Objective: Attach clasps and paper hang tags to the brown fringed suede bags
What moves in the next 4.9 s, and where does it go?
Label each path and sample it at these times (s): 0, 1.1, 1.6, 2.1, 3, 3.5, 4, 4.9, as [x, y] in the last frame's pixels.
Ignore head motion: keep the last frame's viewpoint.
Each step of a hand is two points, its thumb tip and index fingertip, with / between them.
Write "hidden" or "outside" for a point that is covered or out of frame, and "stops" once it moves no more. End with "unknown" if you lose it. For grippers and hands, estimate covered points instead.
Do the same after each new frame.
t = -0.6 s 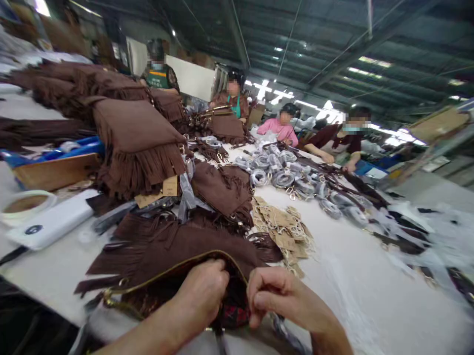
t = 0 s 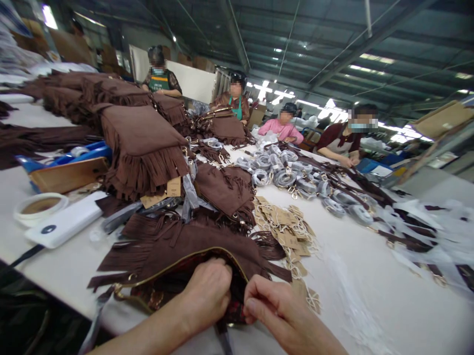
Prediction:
brown fringed suede bag: [189, 261] [183, 259] [184, 256] [188, 251] [185, 254] [183, 255] [190, 254] [186, 251]
plastic-wrapped coiled strap with clasp: hidden [228, 339] [227, 306] [218, 318] [210, 328] [206, 328] [207, 338] [209, 341]
left hand: [224, 289]/[229, 288] [232, 267]/[238, 277] [230, 267]/[245, 269] [236, 265]/[248, 264] [233, 264]/[245, 267] [239, 265]/[251, 261] [234, 281]/[242, 282] [234, 263]/[254, 257]
right hand: [248, 302]/[247, 318] [244, 300]/[238, 302] [274, 273]/[274, 278] unknown

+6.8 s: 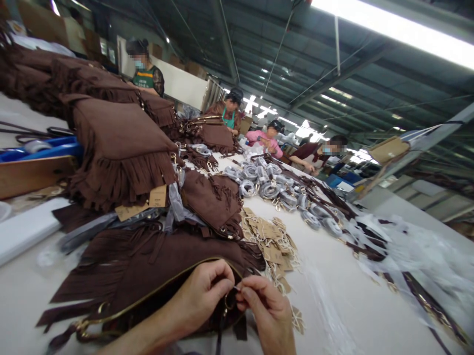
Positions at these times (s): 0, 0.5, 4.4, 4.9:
brown fringed suede bag: [159, 274] [161, 273] [155, 323] [170, 307]
right hand: [243, 286]/[241, 288] [241, 288]/[241, 292] [183, 319]/[180, 317] [284, 346]/[272, 321]

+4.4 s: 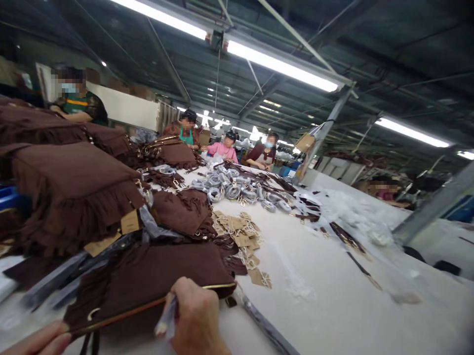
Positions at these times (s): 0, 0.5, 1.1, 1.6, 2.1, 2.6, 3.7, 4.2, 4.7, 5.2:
brown fringed suede bag: [152, 281] [159, 274] [167, 267] [151, 282] [159, 285] [159, 285] [172, 276] [169, 271] [163, 271] [163, 273]
brown paper hang tag: hidden hidden hidden [244, 242] [265, 223] [288, 245] [257, 292] [263, 289] [256, 296] [252, 299]
right hand: [175, 309]/[171, 307] [256, 300]/[246, 288] [240, 244]/[242, 241] [242, 241]/[244, 239] [272, 231]/[264, 228] [295, 252]/[293, 251] [245, 333]/[243, 310] [265, 297]/[258, 293] [253, 286]/[252, 298] [242, 289]/[240, 291]

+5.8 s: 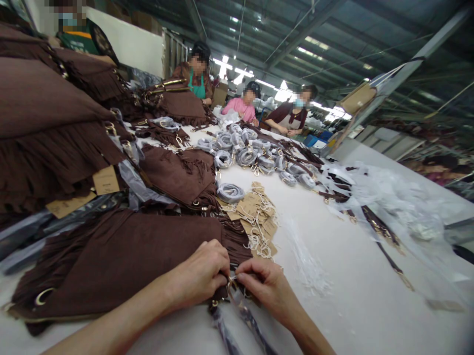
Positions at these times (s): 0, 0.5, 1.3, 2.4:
brown fringed suede bag: [126, 261] [124, 262] [117, 261] [110, 260]
brown paper hang tag: [250, 292] [247, 290] [239, 286] [248, 300]
left hand: [224, 279]/[230, 287] [222, 280]/[228, 282] [221, 253]/[221, 258] [225, 266]/[224, 263]
right hand: [241, 275]/[235, 281] [236, 279]/[230, 283] [233, 269]/[229, 270] [233, 294]/[231, 273]

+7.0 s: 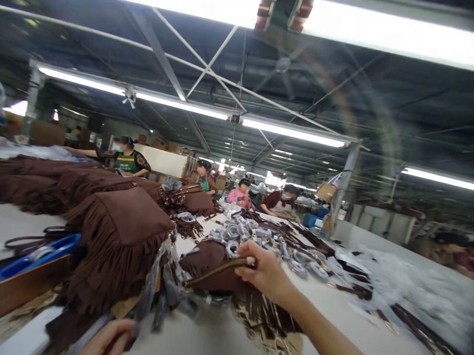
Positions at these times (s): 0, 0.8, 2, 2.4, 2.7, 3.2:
brown fringed suede bag: [233, 276] [272, 347] outside outside outside outside
right hand: [243, 270]/[240, 261] [321, 343]/[315, 323] outside outside outside outside

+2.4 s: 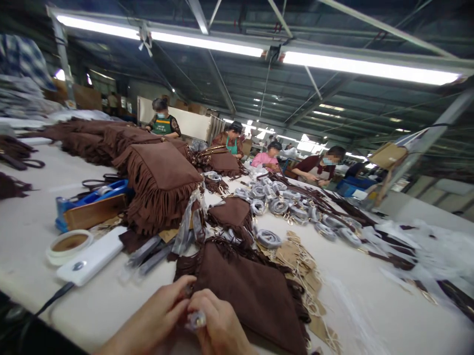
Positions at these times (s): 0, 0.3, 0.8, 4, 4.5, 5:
brown fringed suede bag: [244, 294] [247, 293] [226, 284] [205, 249] stops
plastic-wrapped coiled strap with clasp: [268, 239] [268, 239] [268, 239] [277, 234] [270, 237] [285, 252]
left hand: [187, 301]/[196, 285] [178, 291]/[183, 301] [165, 292]/[182, 286] [267, 226]/[265, 233] [260, 230]/[254, 214] [283, 227]/[280, 237]
right hand: [198, 320]/[189, 323] [221, 330]/[219, 342] outside/[260, 338] [284, 259]/[280, 268] unknown

